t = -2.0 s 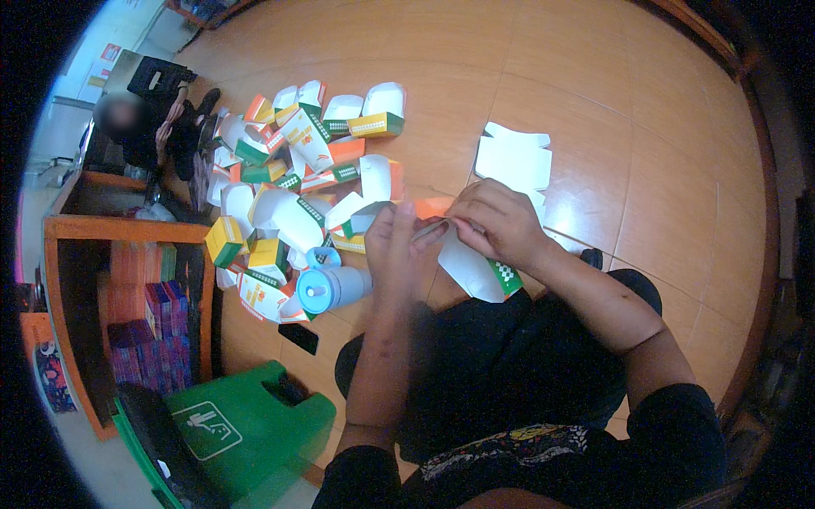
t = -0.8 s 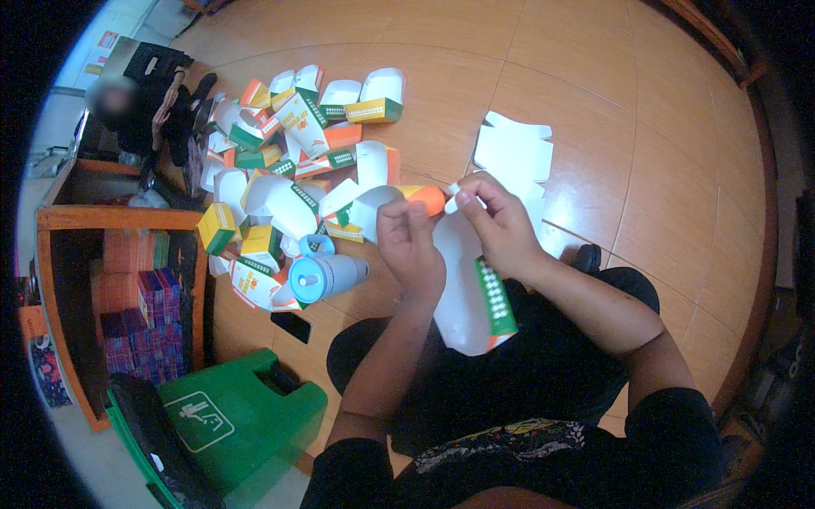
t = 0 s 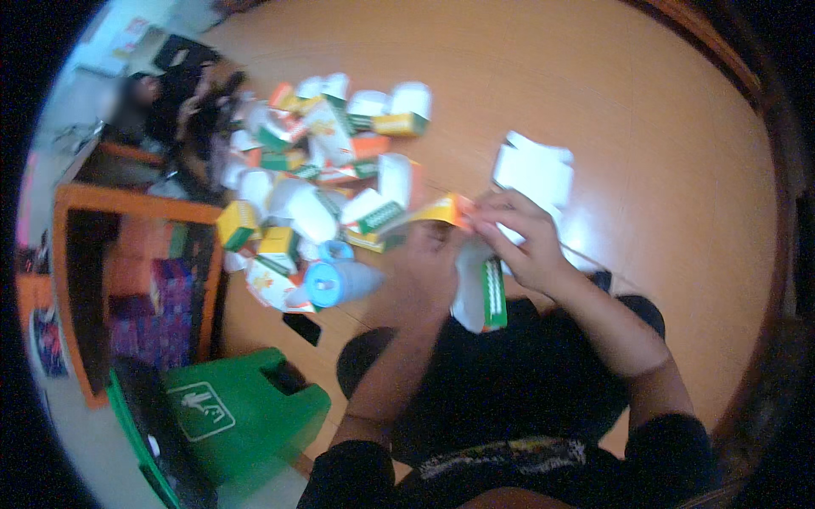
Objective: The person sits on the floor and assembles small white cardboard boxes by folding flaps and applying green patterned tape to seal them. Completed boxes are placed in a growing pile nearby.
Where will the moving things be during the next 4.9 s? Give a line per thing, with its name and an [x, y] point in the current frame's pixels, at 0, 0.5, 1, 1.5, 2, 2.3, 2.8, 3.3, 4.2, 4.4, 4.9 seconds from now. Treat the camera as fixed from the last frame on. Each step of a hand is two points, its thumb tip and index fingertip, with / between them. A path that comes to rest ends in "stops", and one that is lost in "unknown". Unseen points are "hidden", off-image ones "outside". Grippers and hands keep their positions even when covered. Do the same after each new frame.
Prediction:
printed cardboard food box: [461, 248] [438, 212] [488, 158] [467, 167] [450, 142] [401, 225] [391, 228] [409, 218] [427, 215] [425, 225] [428, 222]
left hand: [467, 229]/[451, 222] [479, 222]/[467, 199] [466, 244]/[478, 238] [488, 240]/[482, 223] [475, 217]/[471, 215] [482, 222]/[480, 220] [487, 221]/[481, 211] [474, 217]/[472, 206] [473, 214]/[466, 198] [458, 209]/[458, 203] [453, 212]/[451, 207]
right hand: [483, 229]/[480, 223] [493, 220]/[488, 207] [553, 147]/[522, 159] [511, 179]/[515, 187] [506, 199]/[508, 178] [498, 213]/[498, 202] [491, 210]/[495, 203] [488, 222]/[480, 215] [502, 211]/[493, 202] [499, 218]/[487, 205] [492, 211]/[490, 202]

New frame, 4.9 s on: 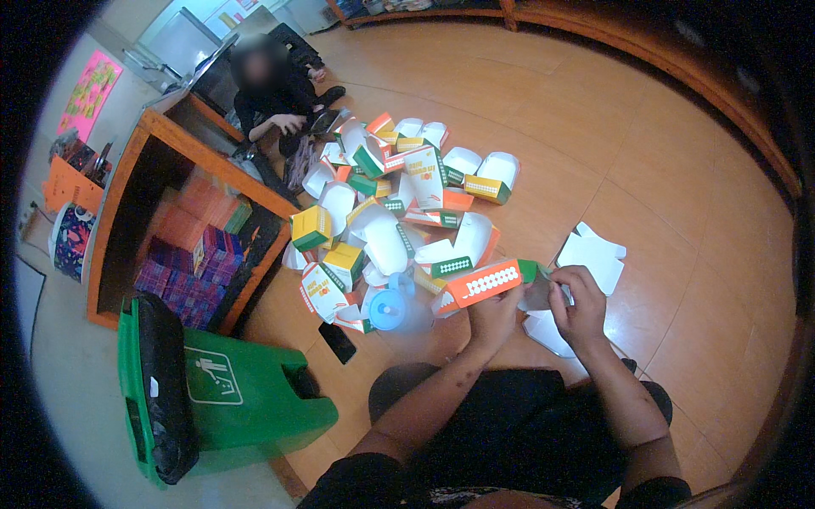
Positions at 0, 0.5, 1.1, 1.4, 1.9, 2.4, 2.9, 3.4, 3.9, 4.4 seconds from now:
printed cardboard food box: [490, 284] [498, 304] [492, 310] [487, 300] [384, 239] stops
printed cardboard food box: hidden hidden hidden hidden hidden [570, 286] [563, 270] [542, 295] [539, 293] [541, 284]
stack of flat white box blanks: [586, 270] [586, 270] [586, 270] [586, 270] [586, 270] [566, 297] [545, 289] [551, 301] [552, 297] [556, 294]
left hand: [522, 279]/[521, 275] [542, 299]/[535, 285] [542, 306]/[538, 289] [539, 297]/[531, 281] [457, 241]/[441, 229] [542, 290]/[534, 276] [566, 313]/[554, 304] [563, 292]/[566, 301] [540, 276]/[551, 279] [539, 272]/[545, 273]
right hand: [554, 286]/[555, 278] [558, 285]/[557, 282] [554, 294]/[551, 285] [547, 308]/[544, 285] [561, 273]/[566, 254] [595, 292]/[617, 279] [579, 278]/[581, 270] [571, 272]/[554, 279] [555, 267]/[564, 265] [568, 274]/[576, 259]

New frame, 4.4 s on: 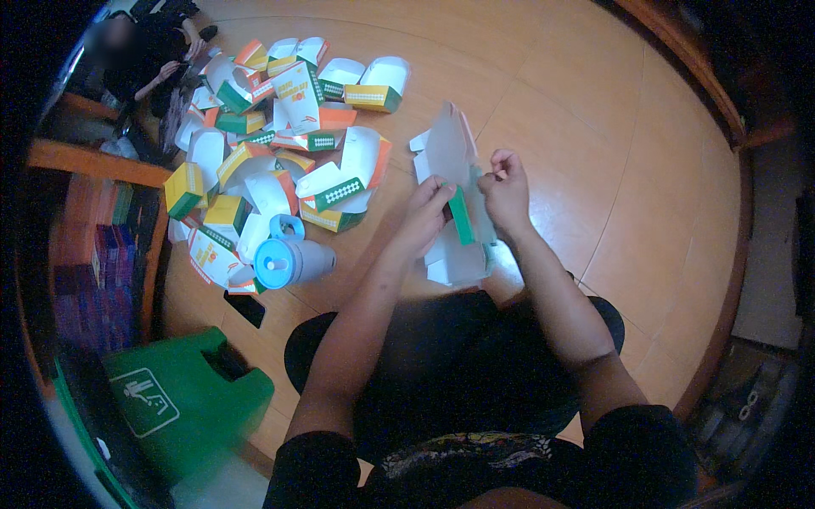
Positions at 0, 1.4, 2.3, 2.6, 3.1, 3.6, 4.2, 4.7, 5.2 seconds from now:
printed cardboard food box: [452, 197] [393, 133] [330, 149] [368, 157] [466, 150] [444, 152] [400, 174] [411, 213] [412, 216]
stack of flat white box blanks: [474, 210] [506, 168] stops
left hand: [448, 184]/[456, 184] [469, 209]/[464, 207] [472, 208]/[457, 194] [471, 200]/[462, 182] [473, 240]/[468, 217] [475, 209]/[462, 193] [427, 176]/[428, 172] [454, 200]/[444, 179] [454, 200]/[444, 182]
right hand: [483, 183]/[492, 165] [488, 197]/[483, 183] [475, 205]/[472, 198] [471, 208]/[469, 204] [494, 172]/[502, 160] [485, 175]/[481, 180] [476, 194]/[482, 184] [483, 192]/[485, 187] [486, 191]/[487, 185]

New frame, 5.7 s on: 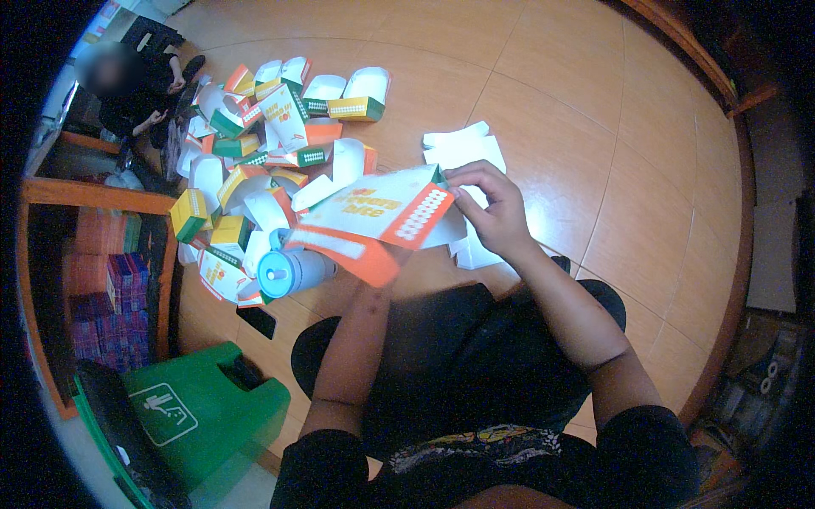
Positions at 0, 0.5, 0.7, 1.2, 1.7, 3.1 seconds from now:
printed cardboard food box: [382, 216] [392, 187] [387, 190] [444, 238] [441, 232] [452, 242]
left hand: [427, 202]/[418, 190] [433, 185]/[424, 181] [445, 208]/[437, 193] [405, 173]/[412, 177] [430, 192]/[425, 187] [446, 202]/[438, 201]
right hand: [454, 191]/[451, 186] [437, 207]/[441, 174] [440, 197]/[459, 156] [454, 183]/[454, 178] [454, 181]/[453, 176] [456, 190]/[458, 187]

